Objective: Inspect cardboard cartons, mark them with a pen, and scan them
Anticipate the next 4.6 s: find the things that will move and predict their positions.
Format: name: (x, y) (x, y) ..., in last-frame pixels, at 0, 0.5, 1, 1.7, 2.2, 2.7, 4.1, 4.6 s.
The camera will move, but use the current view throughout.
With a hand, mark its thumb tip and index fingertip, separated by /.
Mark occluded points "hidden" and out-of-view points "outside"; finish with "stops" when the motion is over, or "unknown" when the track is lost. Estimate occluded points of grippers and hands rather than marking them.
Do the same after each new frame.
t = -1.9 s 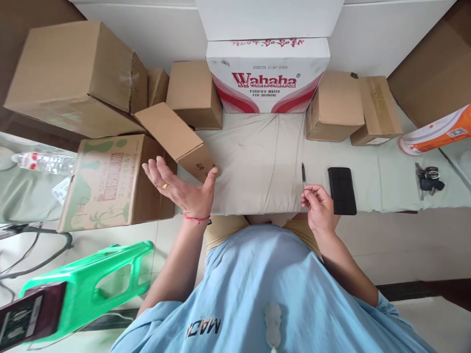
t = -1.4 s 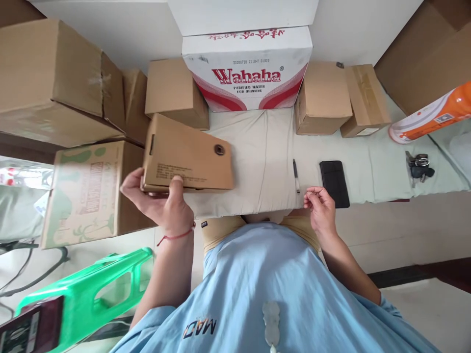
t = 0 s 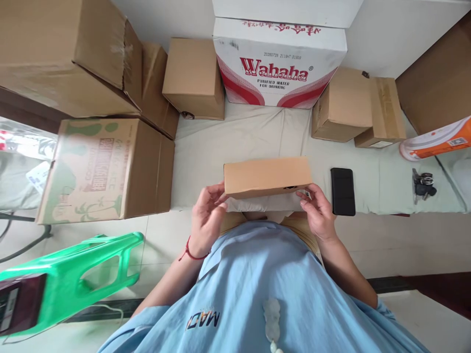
flat brown carton with printed logos: (266, 176) (247, 184) (256, 184) (263, 184) (275, 175) (260, 178) (257, 169) (259, 186)
left hand: (226, 200)/(227, 191) (201, 183)/(204, 188) unknown
right hand: (300, 201)/(303, 184) (291, 219)/(291, 201) (286, 222)/(288, 209) (295, 207)/(293, 188) (301, 205)/(297, 191) (297, 216)/(299, 189) (291, 206)/(294, 175) (304, 189)/(291, 177)

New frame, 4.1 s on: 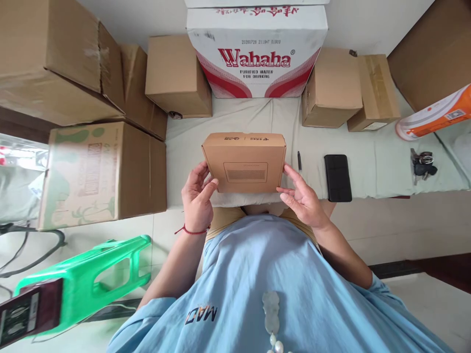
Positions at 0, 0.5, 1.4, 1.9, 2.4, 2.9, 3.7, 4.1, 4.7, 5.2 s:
flat brown carton with printed logos: (244, 162) (248, 179) (255, 181) stops
pen with black tip: (300, 163) (300, 163) (298, 164) (303, 168) (295, 159) (291, 170) (286, 173) (286, 176) (288, 173) (296, 175)
left hand: (219, 179)/(209, 163) (199, 181)/(205, 170) (237, 206)/(240, 205) (262, 192)/(264, 177) (263, 191)/(266, 174) (262, 192)/(261, 173) unknown
right hand: (282, 195)/(283, 165) (294, 178)/(283, 167) (297, 170)/(296, 158) (307, 173)/(300, 165) (307, 163)/(308, 163) (276, 163)/(276, 161) (275, 163)/(274, 168) (274, 169)/(273, 175) (276, 164)/(275, 167) (284, 169)/(283, 171)

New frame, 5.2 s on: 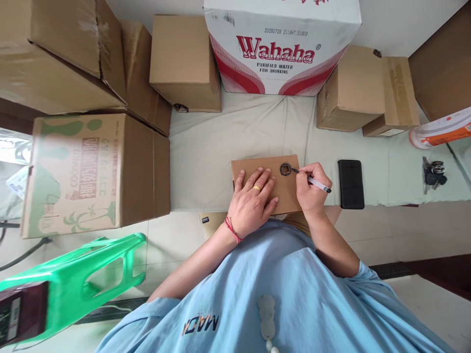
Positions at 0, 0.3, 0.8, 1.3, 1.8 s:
pen with black tip: (315, 181) (316, 183) (307, 185) (328, 181) (327, 182)
left hand: (276, 197)/(275, 179) (276, 197)/(276, 179) (276, 197)/(276, 178) (275, 197)/(275, 179) (246, 193)/(248, 184)
right hand: (302, 174)/(301, 176) (302, 177)/(302, 181) (293, 177)/(291, 181) (317, 170)/(313, 165) (311, 178)/(306, 173)

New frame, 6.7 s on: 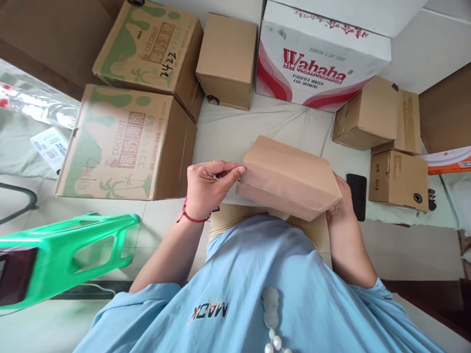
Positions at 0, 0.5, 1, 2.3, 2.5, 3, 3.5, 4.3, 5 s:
plain taped brown carton: (289, 178) (308, 187) (304, 181) (277, 187) (292, 172) (307, 185) (296, 186) (286, 182) (290, 180)
left hand: (245, 168)/(243, 173) (293, 230)/(308, 212) (262, 201)/(273, 187) (231, 173)/(221, 163) (235, 182)/(230, 167) (244, 207)/(249, 179) (248, 191)/(252, 180) (242, 182)/(232, 164) (239, 177)/(235, 178)

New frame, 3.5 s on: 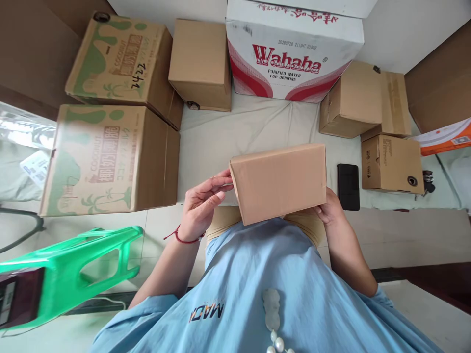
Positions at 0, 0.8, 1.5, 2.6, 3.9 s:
plain taped brown carton: (280, 182) (267, 179) (272, 176) (253, 182) (281, 168)
left hand: (225, 193)/(231, 181) (219, 184)/(210, 167) (220, 179)/(219, 181) (229, 210)/(219, 199) (305, 216)/(309, 179)
right hand: (308, 187)/(311, 193) (314, 185)/(310, 183) (324, 201)/(316, 177) (292, 160)/(289, 176) (307, 197)/(306, 197)

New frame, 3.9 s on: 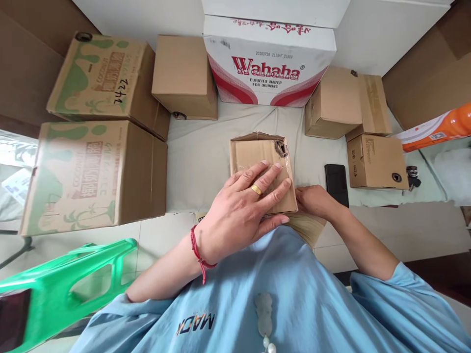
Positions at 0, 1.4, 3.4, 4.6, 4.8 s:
plain taped brown carton: (262, 174) (261, 174) (229, 160) (270, 154) (283, 134)
pen with black tip: hidden (311, 146) (301, 176) stops
left hand: (287, 220)/(289, 183) (284, 214)/(289, 184) (219, 180)/(197, 153) (263, 192)/(278, 195) (279, 172)/(294, 162)
right hand: (297, 199)/(297, 199) (286, 136)/(287, 145) (317, 181)/(329, 168) (320, 198)/(340, 186) (322, 194)/(341, 180)

